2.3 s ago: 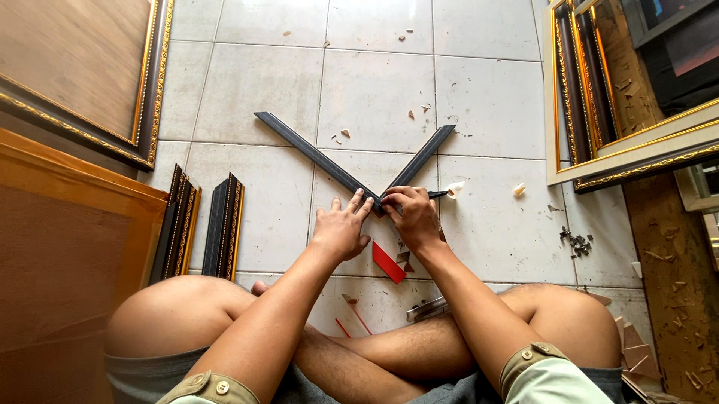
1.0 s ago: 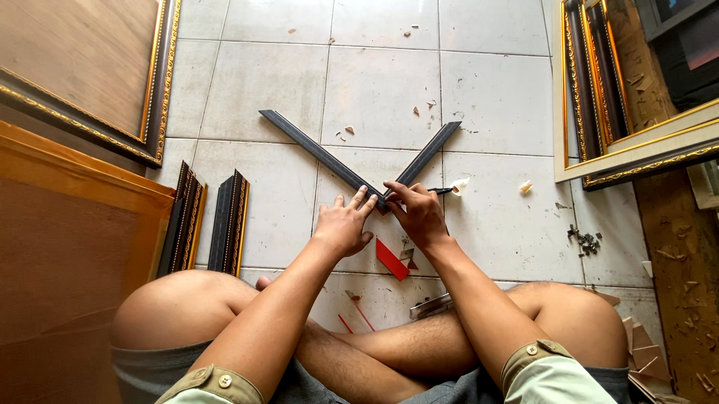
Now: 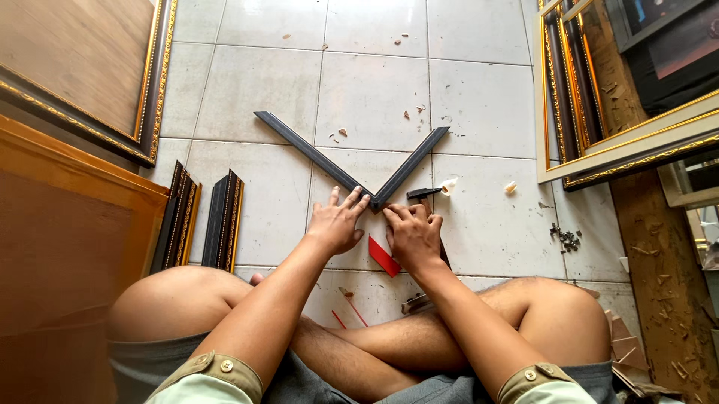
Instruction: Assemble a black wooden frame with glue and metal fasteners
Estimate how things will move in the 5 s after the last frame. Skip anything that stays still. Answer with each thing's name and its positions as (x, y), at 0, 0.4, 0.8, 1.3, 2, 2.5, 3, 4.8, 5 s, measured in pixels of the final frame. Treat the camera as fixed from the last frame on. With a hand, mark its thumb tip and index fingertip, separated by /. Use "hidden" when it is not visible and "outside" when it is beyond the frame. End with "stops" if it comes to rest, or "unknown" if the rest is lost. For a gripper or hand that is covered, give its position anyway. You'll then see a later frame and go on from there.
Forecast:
small hammer with wooden handle: (439, 242) (439, 242) (436, 235) (410, 227) (403, 221) (403, 222) (404, 224) (465, 250) (465, 250)
left hand: (361, 233)/(366, 199) (358, 234)/(366, 198) (359, 235)/(367, 198) (359, 230)/(368, 197) (362, 231)/(367, 198) (362, 231)/(367, 198) (362, 231)/(367, 198) (164, 317)/(158, 290) (209, 328)/(187, 305)
right hand: (389, 229)/(384, 212) (391, 231)/(384, 212) (413, 221)/(423, 198) (396, 213)/(395, 190) (392, 211)/(388, 185) (389, 211)/(386, 185) (389, 212)/(386, 189) (257, 231)/(264, 233) (225, 204)/(198, 190)

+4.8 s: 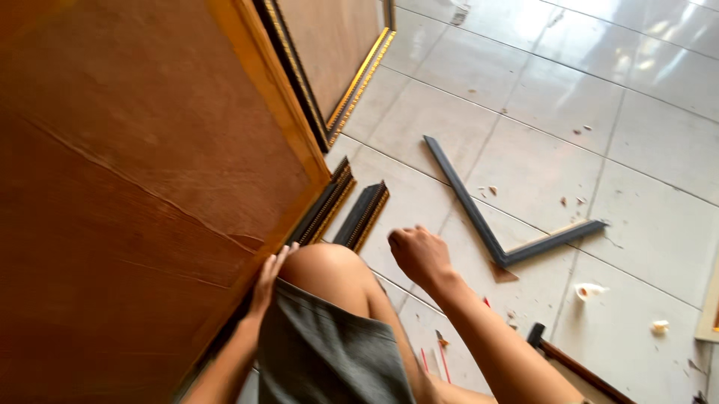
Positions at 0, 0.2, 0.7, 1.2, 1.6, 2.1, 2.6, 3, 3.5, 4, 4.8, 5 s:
black L-shaped frame half: (488, 236) (488, 236) (488, 236) (488, 236) (488, 236) (488, 236) (488, 236) (488, 236) (488, 236) (493, 218) stops
long black mitered frame strip: hidden (329, 228) (326, 238) (364, 220) (408, 181) (432, 233) (463, 217) (554, 214) (525, 216) (549, 184) (500, 155) (460, 180)
short black mitered frame strip: hidden hidden hidden hidden (368, 218) (368, 218) (366, 221) (394, 167) (436, 153) (426, 143) (468, 159) (438, 168)
wide black molding strip: hidden (281, 271) (281, 271) (297, 259) (302, 243) (330, 208) (345, 189) stops
left hand: (280, 268)/(288, 245) (302, 297)/(295, 268) (281, 293)/(285, 273) (291, 302)/(279, 274) (285, 284)/(278, 261) (360, 251)/(354, 232) (338, 247)/(336, 242) (372, 186)/(371, 175) (448, 141)/(452, 163) (451, 135)/(446, 155) (508, 182)/(490, 176) (474, 182)/(461, 181)
right hand: (392, 241)/(394, 245) (372, 204)/(356, 183) (369, 208)/(357, 195) (395, 179)/(388, 181) (462, 210)/(474, 212) (457, 287)/(466, 301) (471, 283)/(475, 291) (512, 264)/(521, 274) (491, 278)/(512, 284) (521, 237)/(518, 245) (489, 257)/(502, 233) (486, 241)/(481, 232)

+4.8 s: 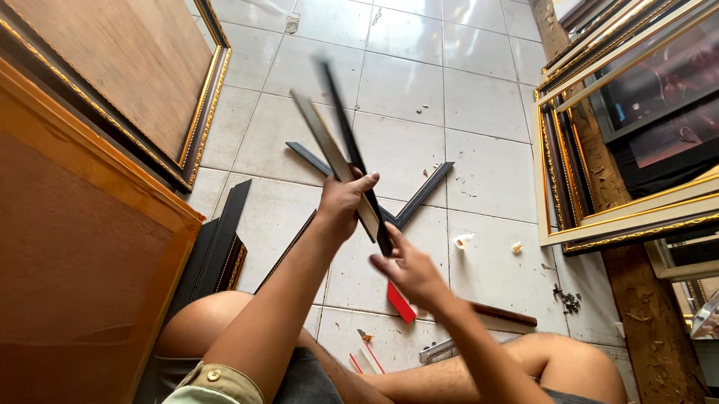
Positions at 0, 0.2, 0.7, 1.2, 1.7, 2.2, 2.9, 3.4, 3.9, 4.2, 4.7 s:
long black mitered frame strip: (354, 155) (335, 185) (330, 195) (340, 193) (345, 199) (349, 200) (346, 202) (351, 208) stops
short black mitered frame strip: (335, 164) (314, 180) (349, 176) (410, 200) (441, 238) (443, 228) (444, 225) (444, 225) (444, 225) (445, 229) (434, 230)
left hand: (373, 175)/(357, 174) (348, 182)/(337, 185) (355, 178)/(358, 185) (417, 224)/(412, 217) (381, 244)/(396, 241) (388, 249)/(399, 241) (382, 252)/(390, 246) (391, 265)/(396, 256) (394, 269)/(394, 257) (393, 272)/(394, 257) (398, 275)/(398, 242)
right hand: (378, 248)/(384, 221) (376, 232)/(371, 225) (401, 233)/(401, 230) (415, 256)/(410, 250) (430, 259)/(438, 268) (414, 261)/(414, 255) (413, 261)/(411, 257) (413, 261)/(413, 258) (413, 262)/(414, 259) (426, 254)/(428, 247) (416, 248)/(412, 240)

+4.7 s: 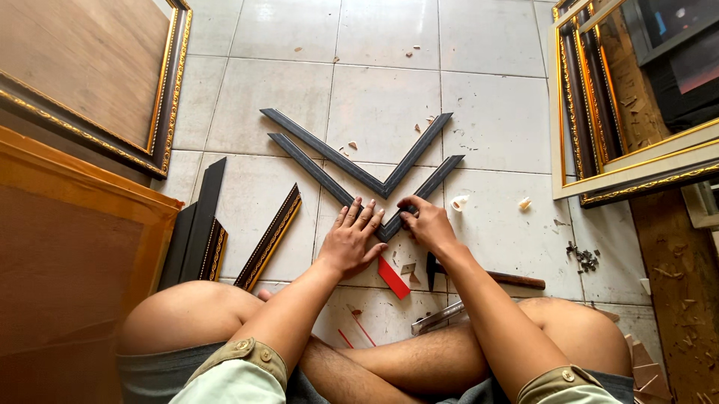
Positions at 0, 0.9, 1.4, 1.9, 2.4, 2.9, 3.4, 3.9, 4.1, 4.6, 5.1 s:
small white glue bottle: (460, 203) (460, 203) (460, 203) (460, 203) (455, 201) (401, 246) (399, 243) (399, 245) stops
right hand: (404, 215)/(400, 207) (390, 231)/(387, 219) (386, 233)/(387, 220) (404, 226)/(404, 213) (444, 203)/(446, 201) (393, 247)/(401, 246) (391, 243)/(398, 241) (391, 245)/(397, 244) (392, 245)/(398, 245) stops

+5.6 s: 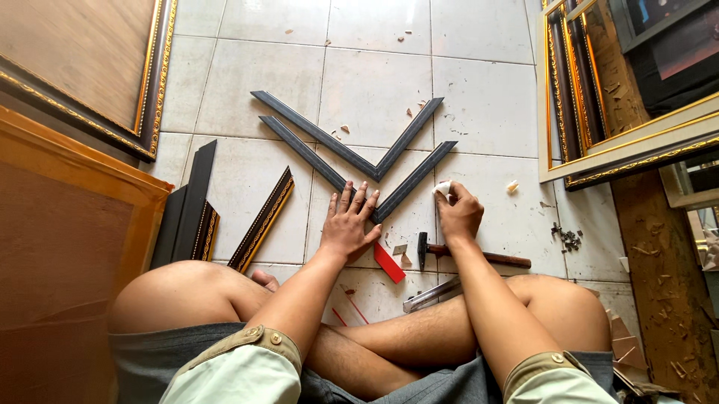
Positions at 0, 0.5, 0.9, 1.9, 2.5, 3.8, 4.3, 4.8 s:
small hammer with wooden handle: (479, 256) (479, 256) (479, 256) (479, 256) (479, 256) (479, 256) (479, 256) (453, 238)
long black mitered frame strip: (319, 166) (321, 157) (321, 153) (327, 150) stops
short black mitered frame strip: (415, 180) (415, 171) (415, 169) (423, 173) stops
left hand: (379, 227)/(378, 192) (378, 219)/(376, 182) (378, 216)/(375, 181) (381, 218)/(384, 183) (391, 197)/(387, 161) (362, 235)/(373, 200) (364, 235)/(374, 201) (367, 237)/(381, 213)
right hand: (439, 195)/(446, 184) (392, 234)/(384, 217) (394, 233)/(386, 211) (576, 164)/(571, 164) (563, 220)/(561, 215) (385, 202)/(384, 197) (406, 202)/(402, 191) (423, 230)/(422, 222)

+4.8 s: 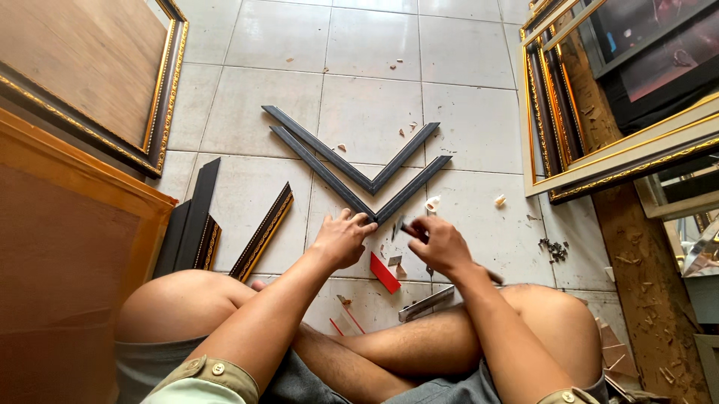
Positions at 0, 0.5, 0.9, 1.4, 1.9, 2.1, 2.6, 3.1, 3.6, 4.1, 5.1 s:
small hammer with wooden handle: (442, 249) (416, 237) (411, 229) (411, 232) (416, 239) (416, 242) (445, 250) (452, 252) stops
left hand: (360, 249)/(374, 227) (366, 259)/(373, 229) (368, 257)/(375, 228) (370, 257)/(375, 228) (370, 257)/(375, 228) (369, 256)/(374, 227) (366, 243)/(371, 225) (355, 243)/(365, 207) (361, 247)/(368, 209) (370, 243)/(376, 217) (357, 241)/(364, 209)
right hand: (414, 241)/(413, 235) (397, 224)/(390, 202) (394, 222)/(387, 200) (393, 224)/(386, 202) (395, 226)/(384, 204) (392, 227)/(384, 205) (413, 248)/(412, 236) (387, 253)/(376, 234) (461, 190)/(461, 192) (564, 239)/(564, 236) (464, 190)/(460, 184)

